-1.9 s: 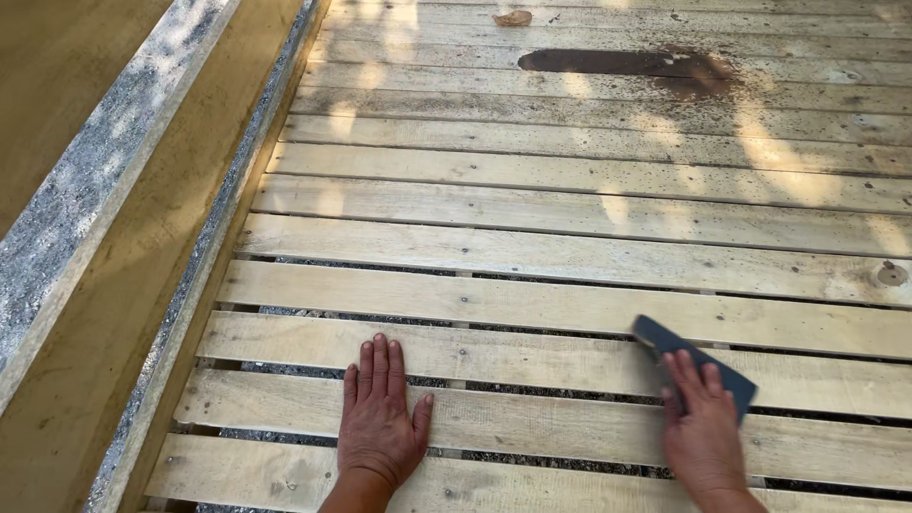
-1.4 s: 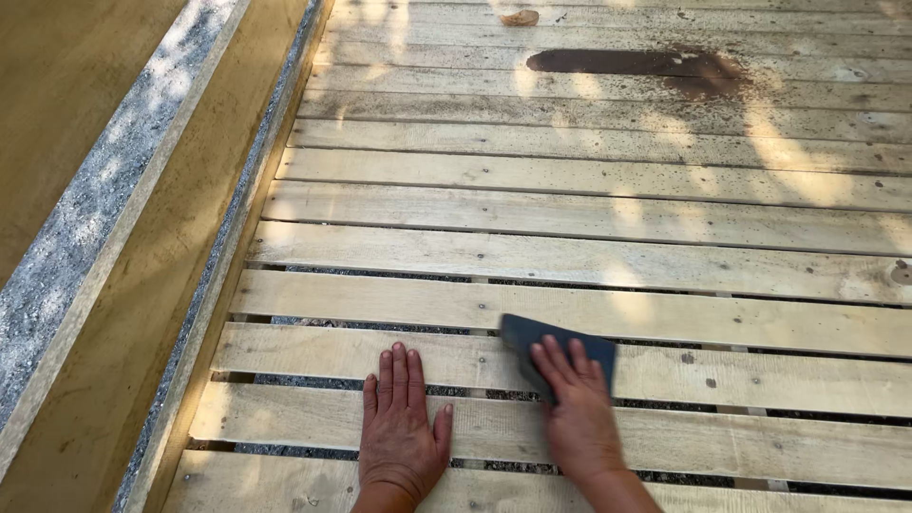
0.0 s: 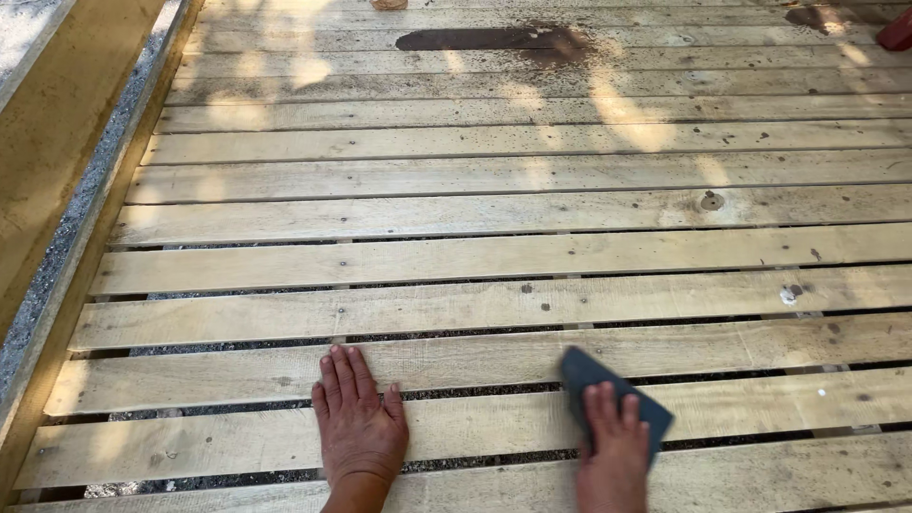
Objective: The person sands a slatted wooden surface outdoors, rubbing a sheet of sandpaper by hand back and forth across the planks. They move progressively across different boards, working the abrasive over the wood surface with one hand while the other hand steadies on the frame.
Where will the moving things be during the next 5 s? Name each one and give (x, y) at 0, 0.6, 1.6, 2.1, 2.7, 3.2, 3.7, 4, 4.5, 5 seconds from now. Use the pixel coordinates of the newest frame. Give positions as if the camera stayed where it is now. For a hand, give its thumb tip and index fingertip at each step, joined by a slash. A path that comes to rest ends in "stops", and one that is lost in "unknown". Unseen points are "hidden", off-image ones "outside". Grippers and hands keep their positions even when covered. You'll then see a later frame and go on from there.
dark gray sandpaper sheet: (613, 406) (526, 415) (695, 430) (762, 454) (669, 432) (647, 430) (605, 430) (579, 467) (551, 453) (541, 453)
left hand: (392, 384)/(348, 347) (439, 415)/(388, 379) (434, 409)/(386, 370) (432, 409)/(383, 371) (428, 410)/(380, 374) (426, 408)/(378, 372) (430, 407)/(382, 371) (433, 406)/(386, 368) (436, 404)/(392, 366) (430, 404)/(404, 363)
right hand: (585, 450)/(587, 389) (533, 456)/(525, 396) (652, 472)/(658, 418) (698, 467)/(712, 431) (648, 484)/(645, 430) (633, 486)/(630, 430) (596, 503)/(586, 437) (573, 506)/(556, 448) (547, 506)/(533, 443) outside/(521, 449)

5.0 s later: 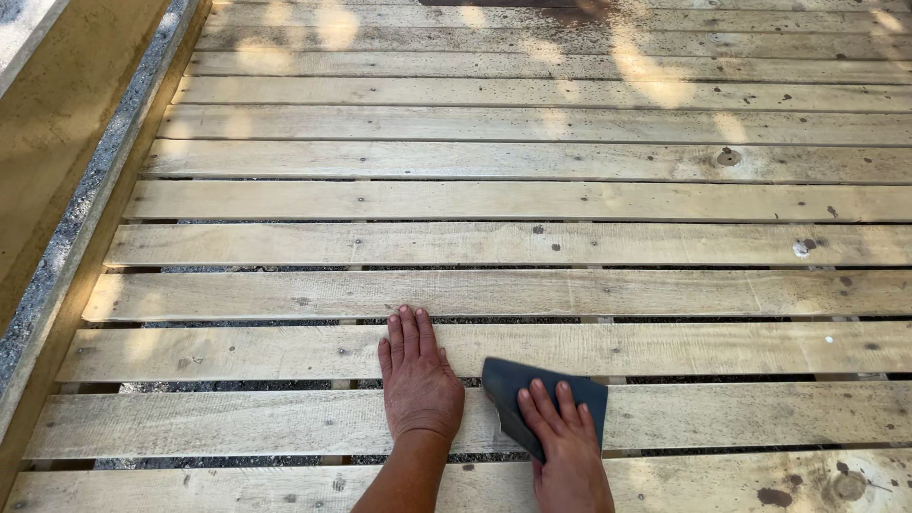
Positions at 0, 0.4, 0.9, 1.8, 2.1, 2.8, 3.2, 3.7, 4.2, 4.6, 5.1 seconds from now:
dark gray sandpaper sheet: (544, 406) (532, 447) (499, 435) (463, 422) (466, 352) (477, 345) (474, 333) (449, 313) (425, 309) (538, 315) (599, 317)
left hand: (438, 346)/(415, 307) (390, 375)/(385, 331) (391, 380)/(396, 331) (385, 386)/(378, 338) (385, 384)/(378, 338) (388, 387)/(377, 340) (390, 392)/(383, 342) (392, 394)/(384, 341) (388, 394)/(380, 344) stops
right hand: (535, 464)/(524, 402) (522, 471)/(507, 418) (489, 472)/(477, 410) (456, 462)/(438, 390) (461, 404)/(447, 347) (471, 384)/(455, 320) (468, 374)/(453, 315) (447, 356)/(430, 302) (436, 351)/(417, 305) (514, 340)/(510, 299) (560, 334)/(560, 299)

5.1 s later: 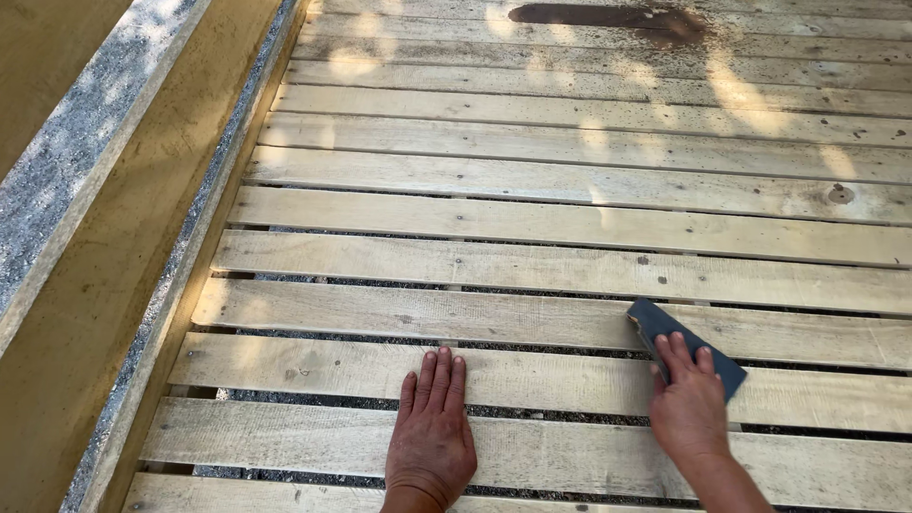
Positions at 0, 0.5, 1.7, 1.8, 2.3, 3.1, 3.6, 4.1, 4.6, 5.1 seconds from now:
dark gray sandpaper sheet: (685, 351) (743, 347) (829, 472) (661, 458) outside outside outside outside outside (724, 512)
left hand: (462, 409)/(455, 356) (458, 408)/(450, 358) (440, 398)/(436, 349) (439, 397)/(435, 348) (442, 392)/(435, 342) outside/(686, 501) outside outside outside outside
right hand: (641, 365)/(642, 328) (699, 356)/(702, 325) (754, 470)/(773, 431) (633, 512)/(637, 441) outside/(756, 477) outside/(696, 512) outside outside outside outside

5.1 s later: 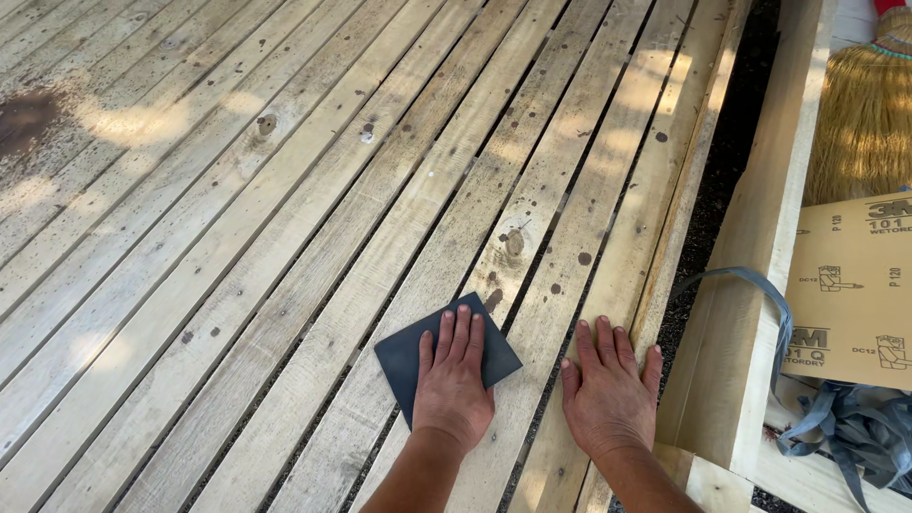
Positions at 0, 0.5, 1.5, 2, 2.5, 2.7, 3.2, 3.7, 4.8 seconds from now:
dark gray sandpaper sheet: (447, 361) (439, 346) (410, 501) outside (463, 482) (495, 352) (532, 479) (513, 494) (519, 483)
left hand: (479, 396)/(465, 326) (476, 383)/(457, 315) outside/(472, 451) outside/(531, 471) (515, 480)/(519, 427) (541, 395)/(533, 333) (588, 477)/(588, 428) (568, 485)/(566, 463) (553, 461)/(555, 433)
right hand: (568, 362)/(586, 323) (569, 363)/(588, 323) (572, 361)/(589, 322) (575, 359)/(586, 325) (606, 352)/(626, 314) (619, 356)/(644, 316) (692, 336)/(668, 317) (707, 336)/(667, 330) (646, 320)/(617, 319)

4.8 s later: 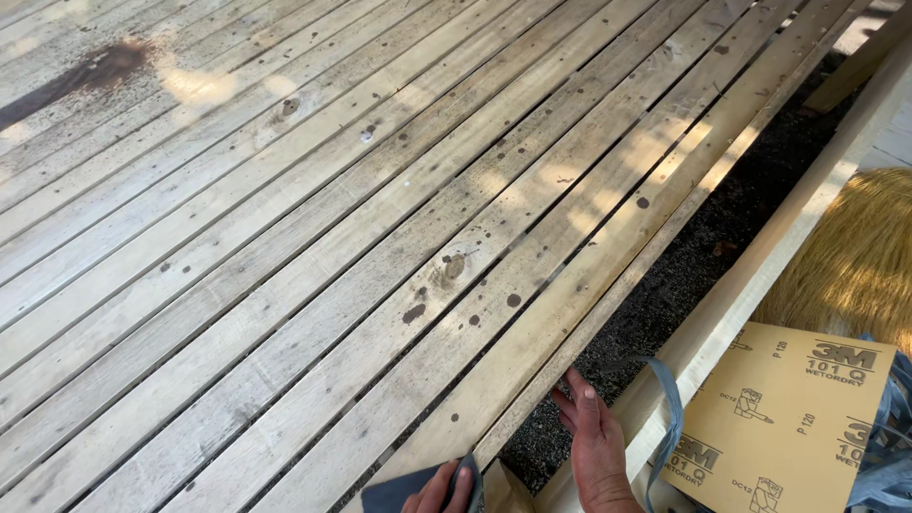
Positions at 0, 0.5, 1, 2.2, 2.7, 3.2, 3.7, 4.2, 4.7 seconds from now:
dark gray sandpaper sheet: (425, 493) outside outside outside outside outside outside outside outside
left hand: (466, 485)/(475, 460) outside/(451, 491) outside outside outside outside outside outside outside
right hand: (591, 382)/(573, 372) (467, 365)/(463, 337) (429, 409)/(432, 384) (323, 487)/(335, 444) (329, 471)/(340, 440) (324, 472)/(338, 440) (330, 465)/(346, 439) (330, 465)/(347, 442) (358, 444)/(352, 439)

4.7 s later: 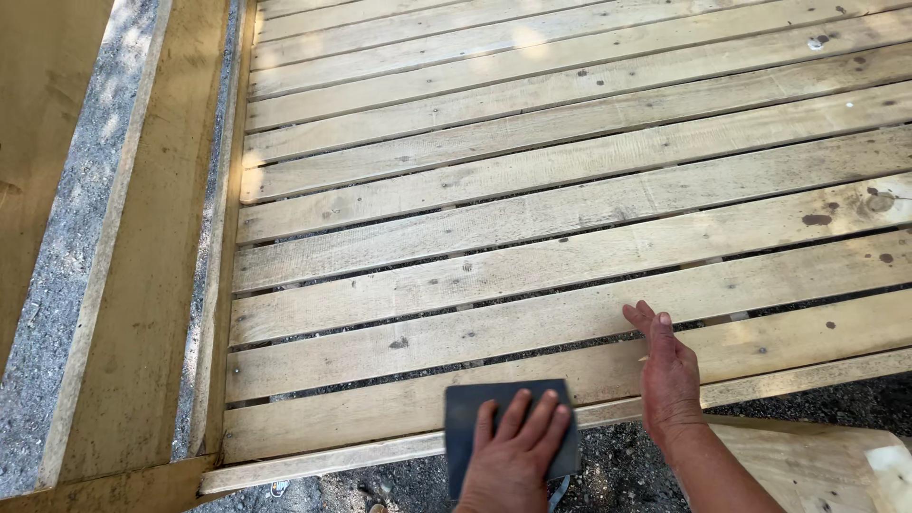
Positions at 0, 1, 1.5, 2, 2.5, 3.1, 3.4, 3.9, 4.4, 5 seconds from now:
dark gray sandpaper sheet: (512, 432) (412, 455) (490, 435) (514, 420) (428, 441) (387, 443) (660, 409) (610, 411) (545, 419) (541, 409)
left hand: (529, 476)/(550, 413) (451, 494)/(480, 425) (495, 488)/(536, 420) (529, 471)/(546, 401) (448, 489)/(475, 420) (421, 470)/(444, 420) (682, 450)/(697, 385) (641, 454)/(657, 396) (589, 460)/(609, 418) (576, 450)/(602, 430)
right hand: (665, 312)/(625, 310) (699, 308)/(660, 307) (696, 305)/(665, 306) (605, 313)/(590, 312) (604, 316)/(605, 308) (643, 316)/(612, 310) (806, 322)/(758, 312) (902, 331)/(850, 320) outside/(866, 326) outside/(883, 360)

